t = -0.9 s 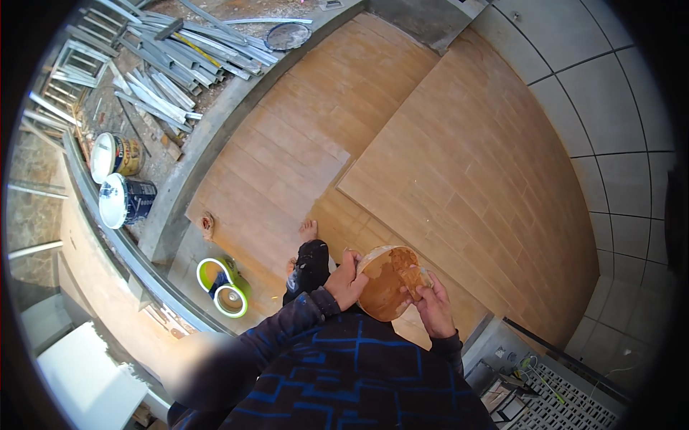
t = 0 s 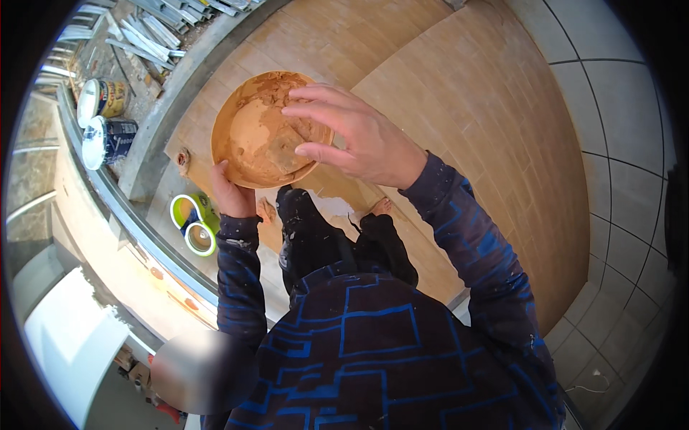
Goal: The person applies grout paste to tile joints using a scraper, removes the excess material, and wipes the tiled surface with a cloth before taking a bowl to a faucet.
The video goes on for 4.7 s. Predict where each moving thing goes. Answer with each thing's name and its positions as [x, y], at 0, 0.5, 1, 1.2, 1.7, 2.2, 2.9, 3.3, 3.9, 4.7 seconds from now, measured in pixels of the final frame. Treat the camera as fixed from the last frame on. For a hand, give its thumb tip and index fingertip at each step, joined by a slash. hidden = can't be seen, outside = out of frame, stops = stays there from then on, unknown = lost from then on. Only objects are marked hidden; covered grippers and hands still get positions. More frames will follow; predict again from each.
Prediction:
round bowl of orange grout paste: [271, 129] [201, 288] [167, 243] [170, 229] [193, 202] [138, 210] [149, 239] [153, 169] [218, 15] outside
left hand: [221, 162]/[230, 142] [189, 324]/[188, 308] [146, 273]/[150, 255] [145, 260]/[149, 242] [169, 232]/[176, 220] [115, 235]/[122, 229] [133, 268]/[140, 260] [127, 193]/[137, 187] [184, 17]/[195, 11] outside
right hand: [309, 137]/[293, 105] [410, 104]/[403, 94] [417, 279]/[418, 275] [384, 273]/[382, 271] [418, 119]/[414, 113] [345, 116]/[343, 113] [286, 65]/[283, 62] [260, 90]/[260, 87] outside outside

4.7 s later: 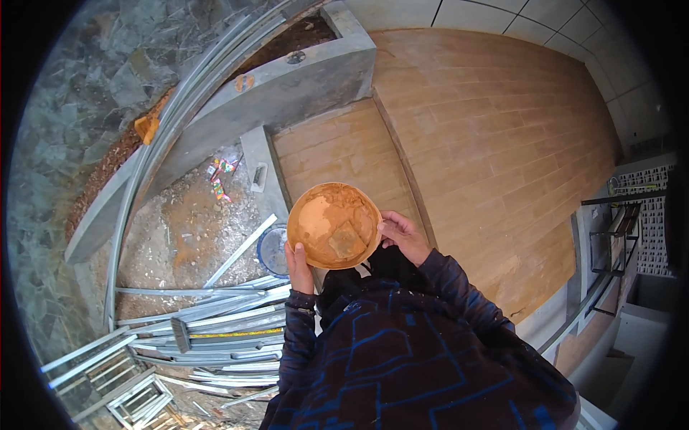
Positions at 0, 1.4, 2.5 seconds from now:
round bowl of orange grout paste: [335, 226] [359, 22] [377, 6]
left hand: [298, 242]/[295, 232] [339, 22]/[340, 28] [370, 8]/[369, 11]
right hand: [380, 228]/[373, 221] [388, 24]/[387, 25] outside

